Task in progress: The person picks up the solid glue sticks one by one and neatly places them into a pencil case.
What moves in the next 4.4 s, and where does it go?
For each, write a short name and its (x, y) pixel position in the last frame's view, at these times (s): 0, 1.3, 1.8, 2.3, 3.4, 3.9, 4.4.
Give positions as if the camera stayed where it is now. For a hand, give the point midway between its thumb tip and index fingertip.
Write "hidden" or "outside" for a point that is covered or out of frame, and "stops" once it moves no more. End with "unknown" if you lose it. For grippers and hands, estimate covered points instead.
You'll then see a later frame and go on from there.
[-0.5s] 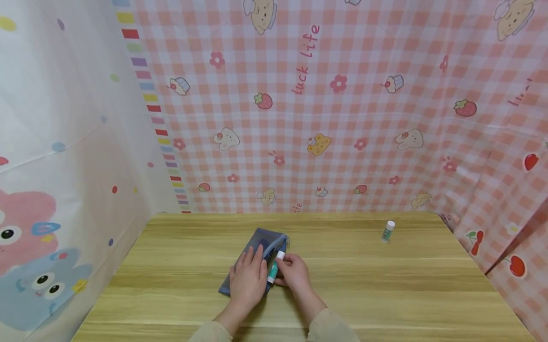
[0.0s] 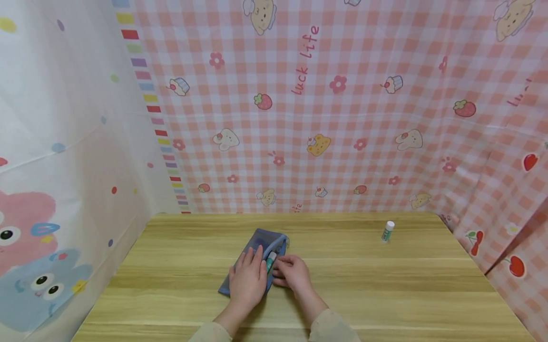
right hand: (276, 256) (310, 254) (329, 251) (351, 250) (385, 240) (389, 232) (389, 228)

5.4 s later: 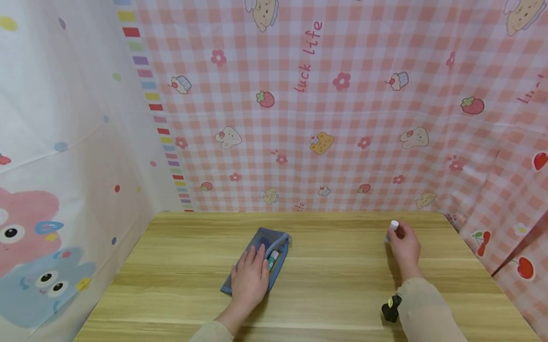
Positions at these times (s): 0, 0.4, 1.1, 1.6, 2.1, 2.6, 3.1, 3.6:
green and white glue stick: (391, 230) (388, 232) (365, 237) (343, 239) (316, 249) (294, 259) (282, 267) hidden
right hand: (387, 224) (384, 226) (362, 227) (342, 230) (315, 238) (294, 247) (283, 254) unknown

